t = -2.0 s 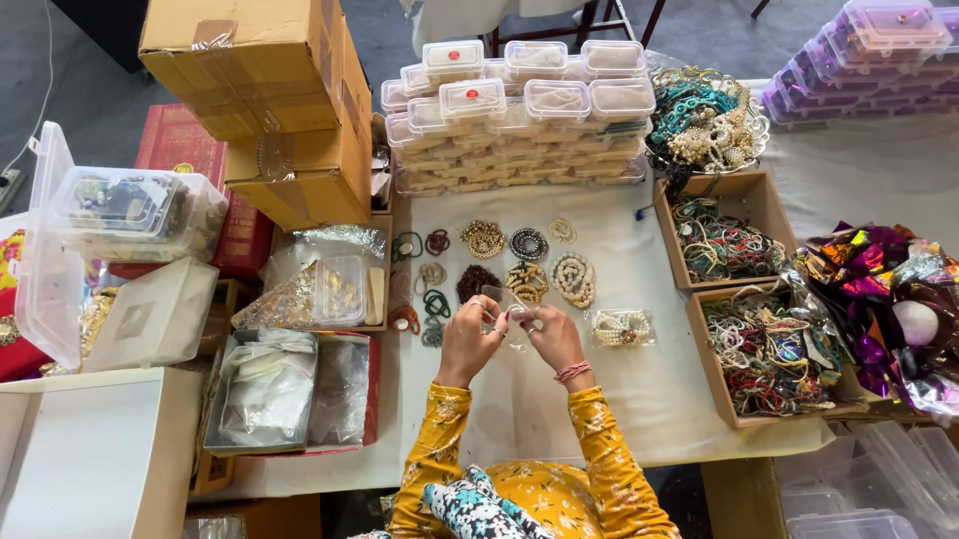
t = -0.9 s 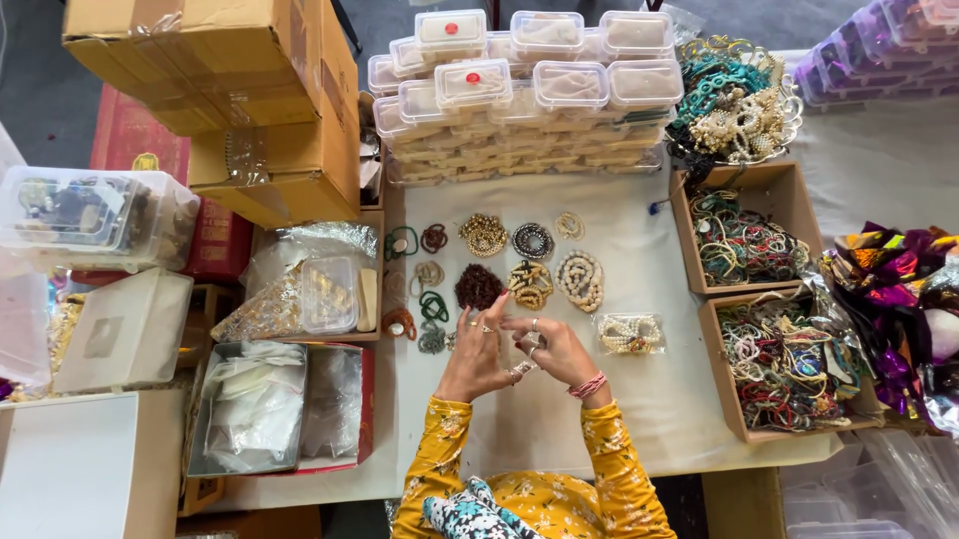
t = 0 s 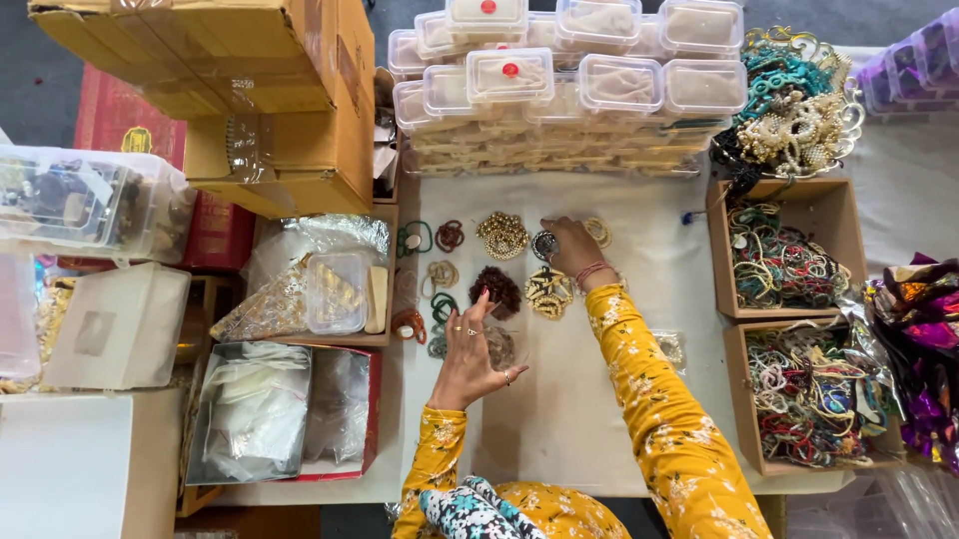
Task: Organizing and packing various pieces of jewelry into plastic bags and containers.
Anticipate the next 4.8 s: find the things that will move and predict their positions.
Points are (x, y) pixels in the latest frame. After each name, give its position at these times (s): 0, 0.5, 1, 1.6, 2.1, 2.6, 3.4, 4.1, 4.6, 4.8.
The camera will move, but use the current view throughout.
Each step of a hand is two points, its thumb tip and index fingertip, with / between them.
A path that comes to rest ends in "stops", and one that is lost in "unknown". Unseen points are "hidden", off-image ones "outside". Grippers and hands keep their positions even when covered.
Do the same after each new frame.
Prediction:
clear plastic bag: (496, 341) (497, 343) (494, 347) (498, 363) (503, 375) (506, 365) (501, 381) (501, 377) (502, 389) (504, 380)
silver and black bead necklace: (545, 246) (548, 250) (570, 287) (534, 373) (546, 357) (547, 359) (539, 379) (542, 372) (525, 384) (524, 378)
left hand: (526, 370)/(482, 293) (526, 372)/(482, 296) (530, 384)/(477, 306) (532, 393)/(478, 329) (539, 406)/(484, 329) (532, 388)/(498, 322) (498, 351)/(506, 346) (495, 348)/(503, 356) (507, 354)/(510, 357) (518, 361)/(518, 359)
right hand: (550, 254)/(542, 222) (547, 258)/(549, 240) (562, 288)/(564, 266) (532, 370)/(528, 343) (551, 343)/(554, 321) (550, 347)/(550, 326) (546, 364)/(541, 346) (534, 365)/(536, 345) (511, 398)/(513, 363) (507, 393)/(514, 374)

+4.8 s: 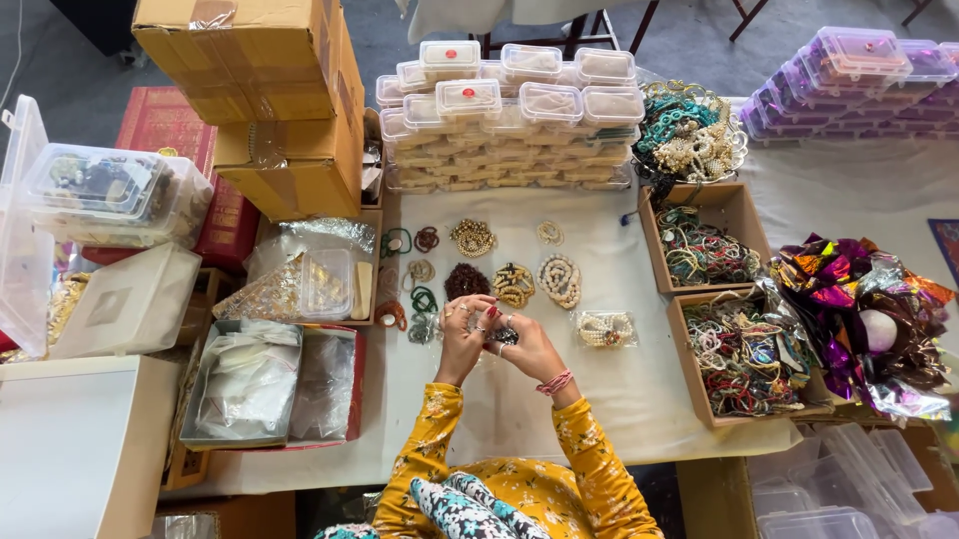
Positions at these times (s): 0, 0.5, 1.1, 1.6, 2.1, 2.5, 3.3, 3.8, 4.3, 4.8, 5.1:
clear plastic bag: (482, 332) (478, 321) (479, 319) (487, 326) (487, 321) (490, 309) (483, 325) (480, 330) (470, 333) (475, 330) (489, 331)
silver and black bead necklace: (499, 332) (500, 321) (494, 319) (500, 329) (500, 322) (502, 312) (499, 312) (489, 323) (468, 331) (473, 328) (485, 335)
left hand: (493, 310)/(493, 312) (449, 311)/(474, 305) (460, 326)/(494, 307) (458, 329)/(484, 305) (467, 327)/(499, 311) (460, 325)/(501, 299) (409, 307)/(490, 278) (420, 301)/(496, 271) (405, 310)/(465, 268) (403, 306)/(477, 268) (426, 302)/(508, 279)
right hand: (486, 346)/(490, 330) (517, 318)/(514, 304) (505, 332)/(505, 294) (527, 324)/(506, 302) (503, 322)/(505, 297) (538, 319)/(531, 286) (530, 312)/(530, 298) (524, 317)/(526, 306) (523, 318)/(527, 300) (525, 321)/(528, 315) (554, 296)/(560, 280)

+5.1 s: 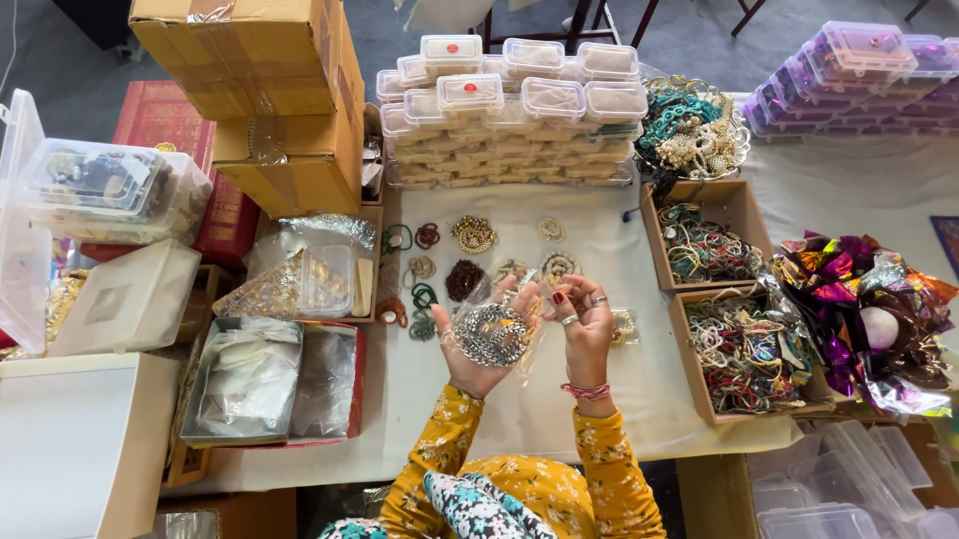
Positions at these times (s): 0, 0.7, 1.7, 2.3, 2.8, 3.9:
clear plastic bag: (494, 329) (502, 327) (536, 335) (552, 301) (545, 296) (532, 333)
silver and black bead necklace: (490, 334) (502, 330) (539, 336) (555, 315) (551, 308) (533, 338)
left hand: (431, 301)/(513, 278) (439, 303)/(488, 286) (506, 316)/(520, 312) (501, 290)/(489, 264) (498, 303)/(508, 277) (499, 327)/(503, 339)
right hand: (560, 294)/(566, 278) (531, 322)/(528, 311) (563, 314)/(554, 313) (586, 289)/(593, 278) (576, 297)/(561, 279) (553, 333)/(548, 331)

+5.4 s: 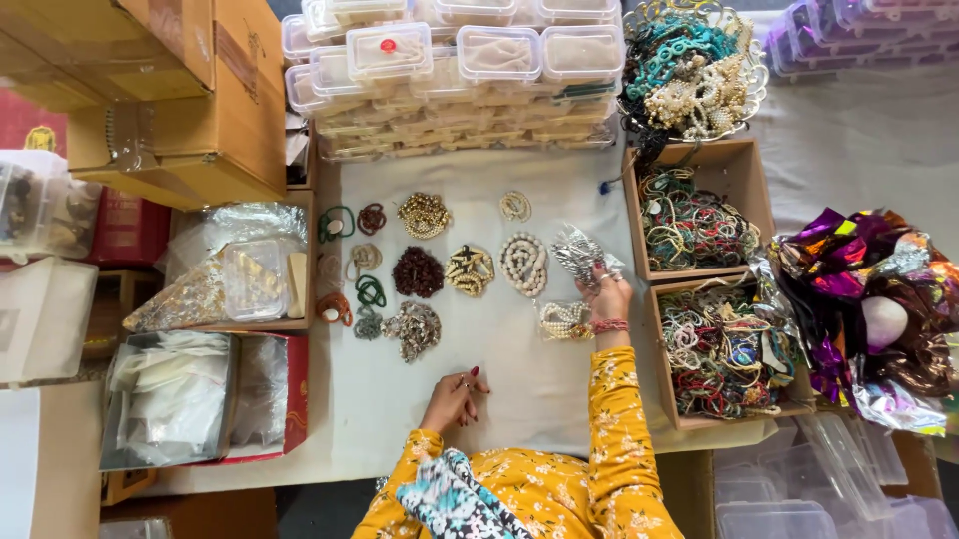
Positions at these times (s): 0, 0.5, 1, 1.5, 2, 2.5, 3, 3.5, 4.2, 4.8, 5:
clear plastic bag: hidden hidden hidden hidden hidden hidden hidden hidden (238, 222) (410, 264) (433, 285)
left hand: (471, 374)/(483, 390) (466, 372)/(477, 387) (469, 373)/(478, 386) (469, 372)/(479, 384) (467, 370)/(478, 381) (471, 371)/(482, 380) (414, 305)/(423, 306) (296, 219)/(243, 207) (258, 203)/(254, 208) (365, 262)/(375, 257) (406, 282)/(410, 278)
right hand: (598, 267)/(596, 263) (594, 270)/(590, 261) (584, 268)/(605, 236) (560, 272)/(576, 236) (538, 316)/(567, 275) (520, 307)/(540, 266) (476, 311)/(496, 273) (482, 315)/(503, 280) (481, 319)/(503, 281) (474, 303)/(481, 268) (492, 282)/(453, 287)

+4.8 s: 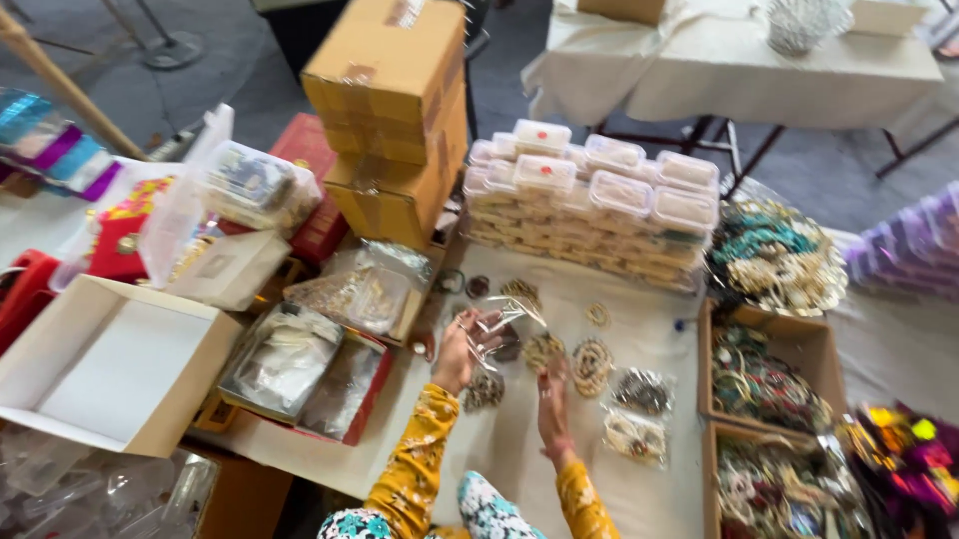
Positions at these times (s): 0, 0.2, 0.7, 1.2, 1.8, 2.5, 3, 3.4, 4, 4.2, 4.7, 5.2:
clear plastic bag: (502, 326) (512, 353) (527, 378) (525, 322) (504, 363) (524, 381) (516, 378) (510, 380) (529, 398) (522, 405) (516, 394) (522, 400)
left hand: (469, 312)/(478, 312) (492, 342)/(495, 341) (496, 362)/(496, 353) (501, 354)/(515, 347) (512, 358)/(509, 369) (511, 368)/(506, 379) (521, 368)/(506, 386) (536, 380)/(517, 393) (551, 462)/(535, 358) (546, 460)/(526, 360) (544, 405)/(511, 356) (525, 383)/(516, 383)
right hand: (543, 377)/(555, 355) (563, 365)/(527, 361) (587, 362)/(535, 361) (561, 338)/(558, 329) (528, 352)/(536, 335) (544, 378)/(542, 376) (520, 393)/(517, 392) (514, 387)/(513, 383) (523, 410)/(529, 364) (519, 425)/(511, 391) (532, 412)/(515, 369) (537, 396)/(515, 357)

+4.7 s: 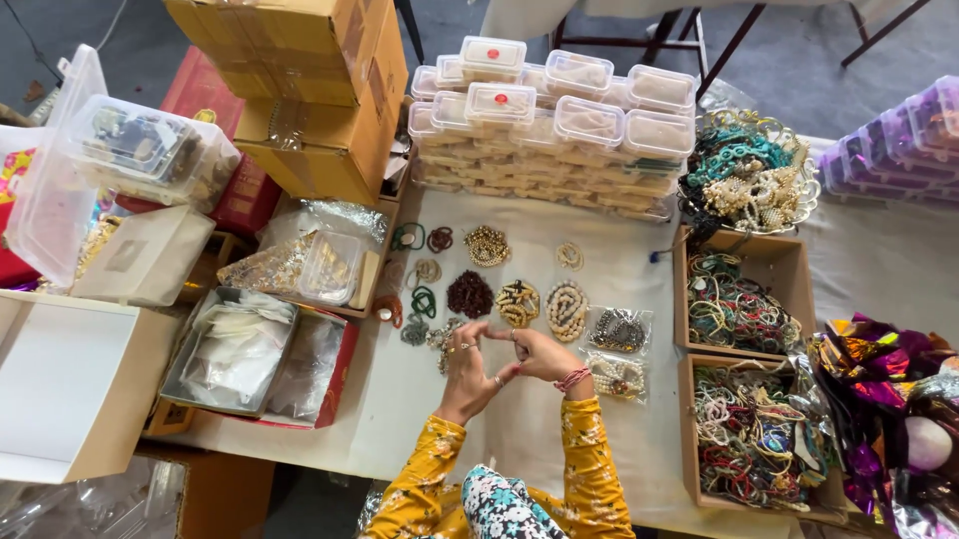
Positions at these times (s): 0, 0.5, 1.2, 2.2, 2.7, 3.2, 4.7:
clear plastic bag: (491, 359) (499, 362) (463, 341) (441, 335) (463, 333) (460, 338) (476, 315)
gold bead necklace: (485, 246) (485, 246) (485, 246) (531, 262) (508, 327) (507, 332) (500, 323)
left hand: (522, 369)/(483, 322) (500, 345)/(491, 346) (467, 323)/(455, 327) (468, 323)/(459, 328) (482, 333)/(474, 337) (496, 335)/(489, 336) (446, 320)/(429, 300)
right hand: (510, 373)/(489, 331) (514, 357)/(487, 318) (514, 271)/(521, 251) (531, 273)/(526, 250) (515, 340)/(502, 320) (509, 339)/(496, 335) (554, 320)/(505, 299)

